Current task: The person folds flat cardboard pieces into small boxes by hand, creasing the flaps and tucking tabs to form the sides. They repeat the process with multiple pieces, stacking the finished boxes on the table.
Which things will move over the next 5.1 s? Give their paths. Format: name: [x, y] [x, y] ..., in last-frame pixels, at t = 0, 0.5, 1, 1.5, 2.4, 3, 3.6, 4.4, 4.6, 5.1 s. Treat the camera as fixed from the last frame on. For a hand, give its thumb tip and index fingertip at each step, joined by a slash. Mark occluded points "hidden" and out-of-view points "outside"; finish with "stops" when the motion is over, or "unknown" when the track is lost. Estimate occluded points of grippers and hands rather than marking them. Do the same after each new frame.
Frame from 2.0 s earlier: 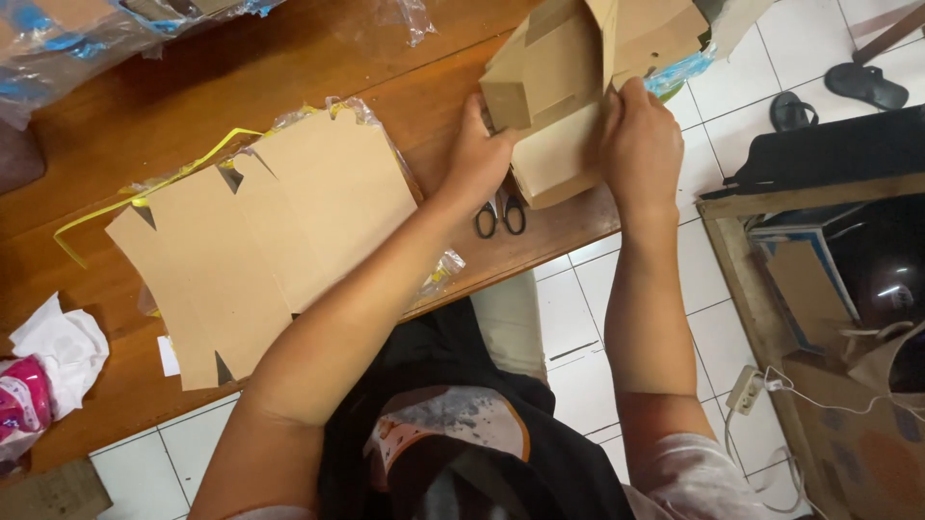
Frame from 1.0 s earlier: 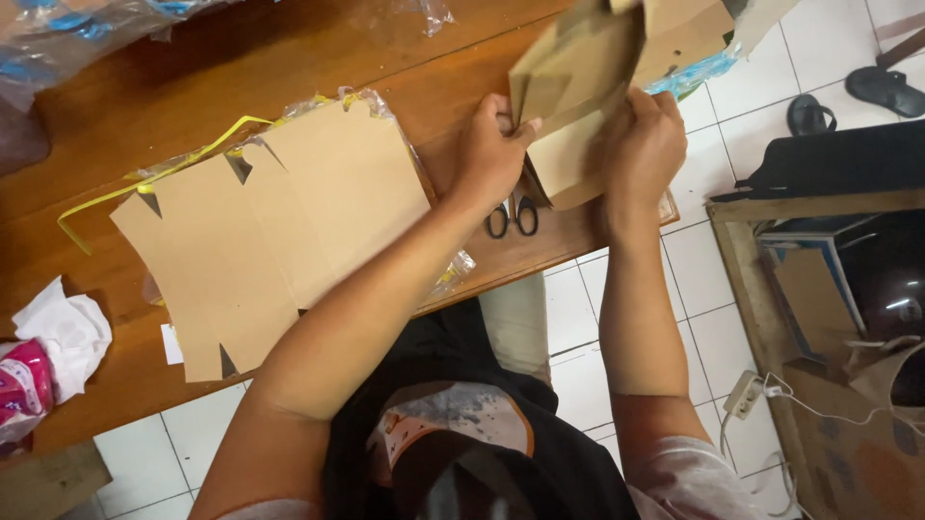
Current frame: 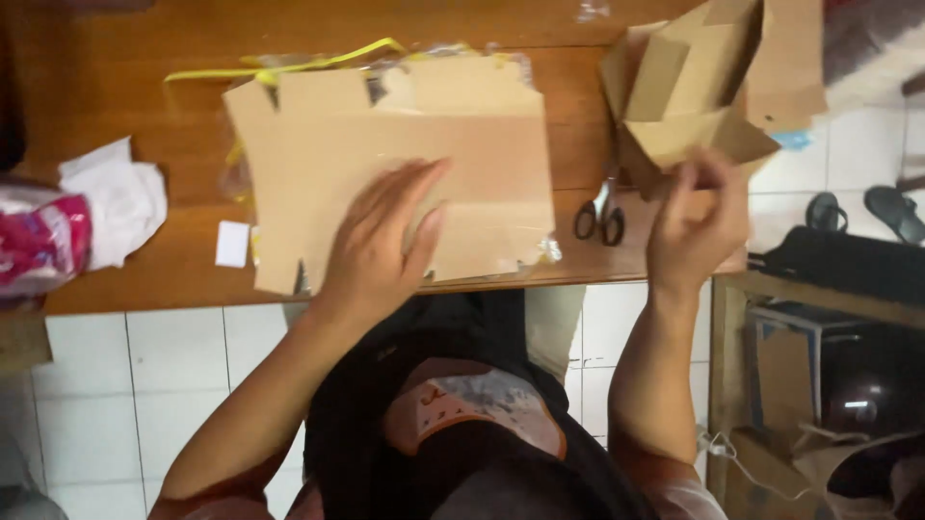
flat die-cut brown cardboard sheet: [402, 170] [402, 170] [404, 188] [404, 189] [411, 190] [419, 189] stops
left hand: [438, 214]/[446, 161] [284, 241]/[262, 186] [323, 291]/[323, 277] [326, 271]/[324, 273] [333, 274]/[341, 257] [349, 269]/[329, 227] [350, 306]/[339, 265] [348, 279]/[343, 267] [350, 279]/[344, 267] [361, 251]/[334, 260]
right hand: [693, 165]/[699, 148] [341, 312]/[327, 258] [336, 288]/[336, 278] [342, 280]/[351, 281] [347, 277]/[344, 268] [370, 269]/[371, 241] [364, 271]/[389, 148] [358, 168]/[348, 102] [352, 164]/[343, 109] [350, 164]/[333, 101]

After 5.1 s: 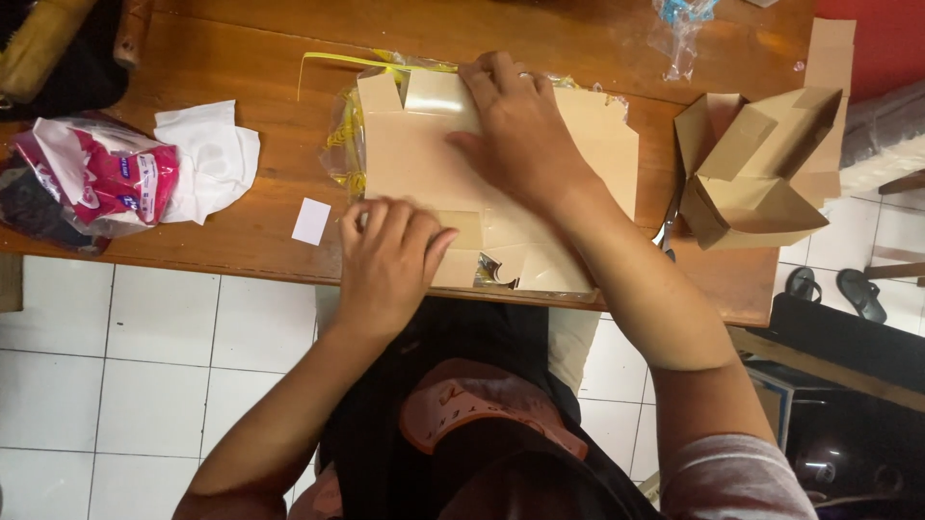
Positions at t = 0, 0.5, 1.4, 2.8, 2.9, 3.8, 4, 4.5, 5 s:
left hand: [457, 231]/[429, 233] [458, 227]/[422, 184] [466, 197]/[438, 128] [389, 130]/[373, 70] [388, 128]/[377, 75] [392, 121]/[387, 125] [393, 128]/[389, 129] [414, 151]/[394, 134] [395, 174]/[395, 134]
right hand: [454, 140]/[463, 73] [471, 117]/[472, 97] [455, 177]/[454, 138] [462, 225]/[463, 130] [463, 224]/[464, 128] [463, 227]/[467, 123] [466, 227]/[469, 125] [459, 228]/[464, 126] [461, 232]/[469, 131]

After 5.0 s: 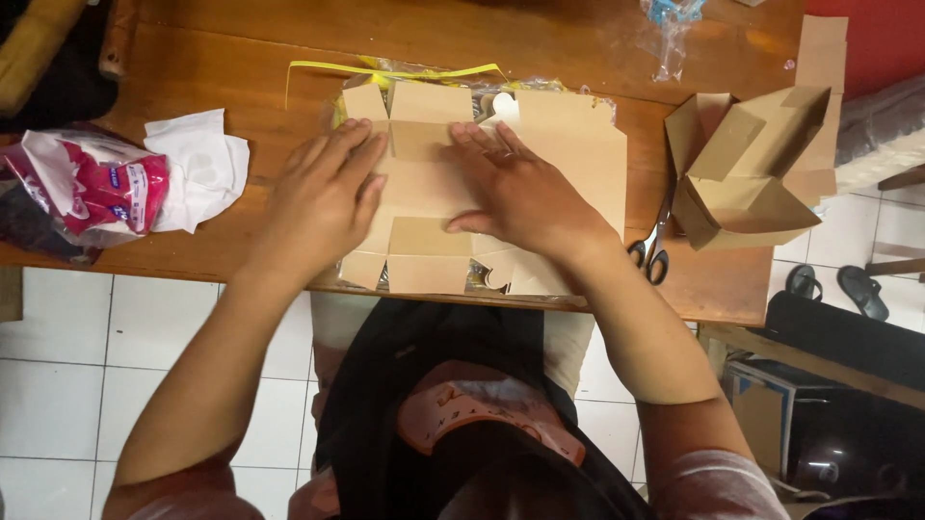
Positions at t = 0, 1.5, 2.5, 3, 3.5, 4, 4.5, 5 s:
left hand: [382, 178]/[381, 138] [370, 267]/[378, 254] [353, 267]/[362, 259] [357, 252]/[336, 244] [371, 247]/[337, 239] [368, 242]/[342, 239] stops

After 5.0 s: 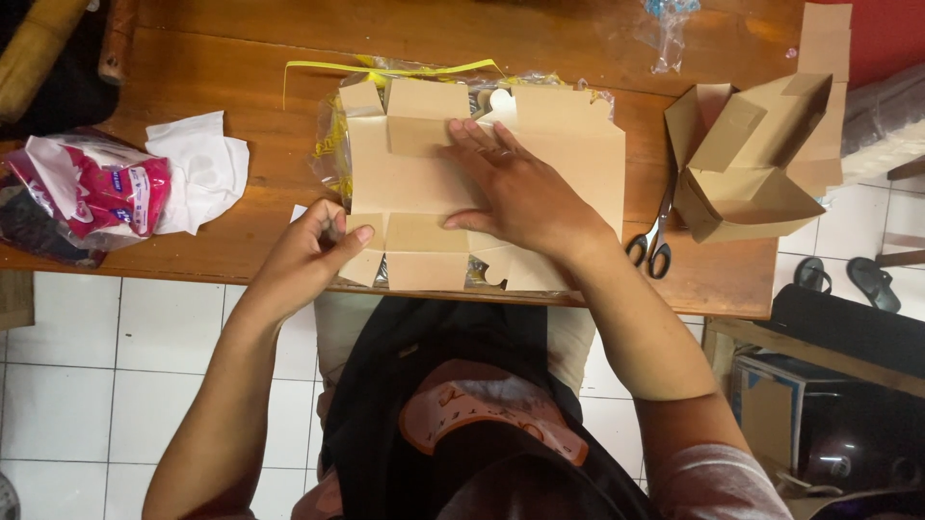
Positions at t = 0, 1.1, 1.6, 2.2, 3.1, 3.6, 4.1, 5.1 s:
left hand: [365, 237]/[343, 241] [397, 154]/[382, 86] [416, 164]/[398, 126] [449, 176]/[436, 131] [450, 185]/[435, 139] [480, 172]/[468, 139] [479, 173]/[467, 136] [499, 290]/[507, 258]
right hand: [450, 228]/[454, 139] [445, 226]/[451, 126] [448, 229]/[451, 141] [447, 258]/[445, 150] [502, 179]/[510, 107] [509, 145]/[518, 81] [530, 144]/[491, 109] [507, 242]/[503, 216]

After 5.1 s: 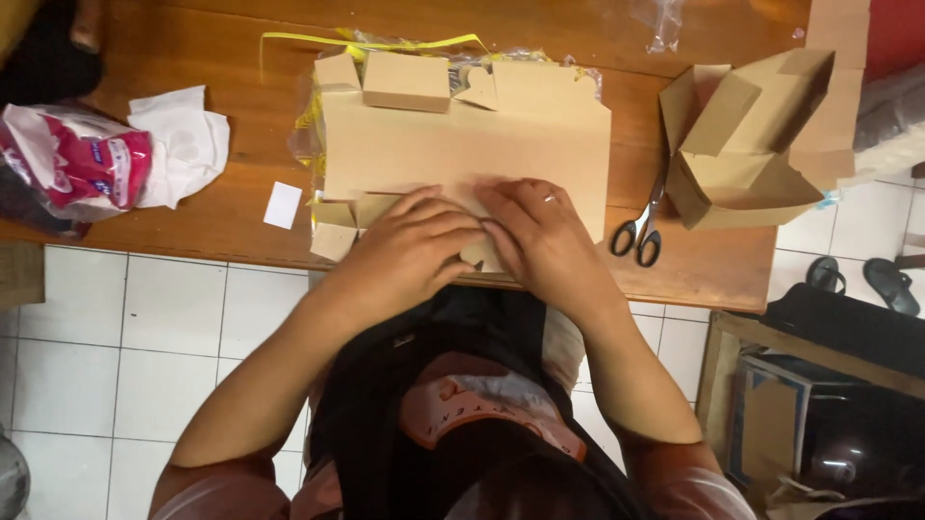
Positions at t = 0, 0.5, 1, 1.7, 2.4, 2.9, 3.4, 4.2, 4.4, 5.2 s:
flat die-cut brown cardboard sheet: [462, 156] [466, 151] [458, 164] [528, 224] [509, 197] [476, 194] [467, 178] [458, 177] [461, 168] [462, 168]
left hand: [468, 271]/[477, 239] [479, 250]/[477, 241] [471, 235]/[464, 214] [568, 346]/[545, 295] [510, 258]/[513, 243] [499, 274]/[504, 255] [501, 237]/[506, 181] [546, 259]/[522, 237] [565, 260]/[532, 232] [552, 257]/[528, 233]
right hand: [476, 222]/[471, 195] [488, 248]/[488, 222] [474, 233]/[485, 225] [552, 289]/[586, 225] [575, 313]/[578, 256] [548, 283]/[546, 261] [535, 238]/[557, 178] [560, 220]/[601, 134] [546, 121]/[552, 83] [523, 107]/[534, 80]

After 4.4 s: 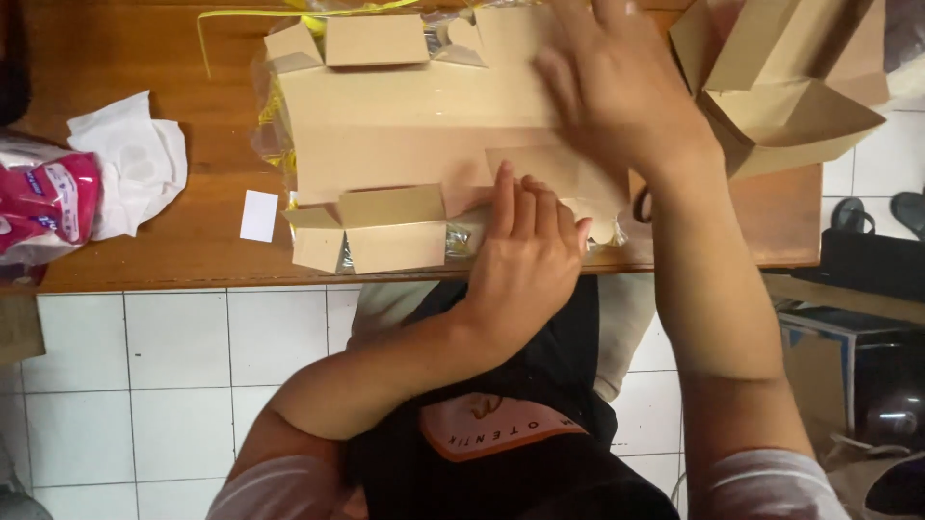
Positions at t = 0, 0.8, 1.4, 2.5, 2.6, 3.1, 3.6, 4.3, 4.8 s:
left hand: [588, 221]/[544, 194] [572, 219]/[540, 196] [560, 206]/[532, 209] [548, 155]/[517, 83] stops
right hand: [544, 55]/[546, 6] [514, 43]/[523, 9] [530, 55]/[527, 59] [637, 72]/[600, 28] [642, 41]/[622, 4] [584, 46]/outside [605, 59]/[590, 53] [594, 82]/[584, 65] [602, 177]/[630, 121]

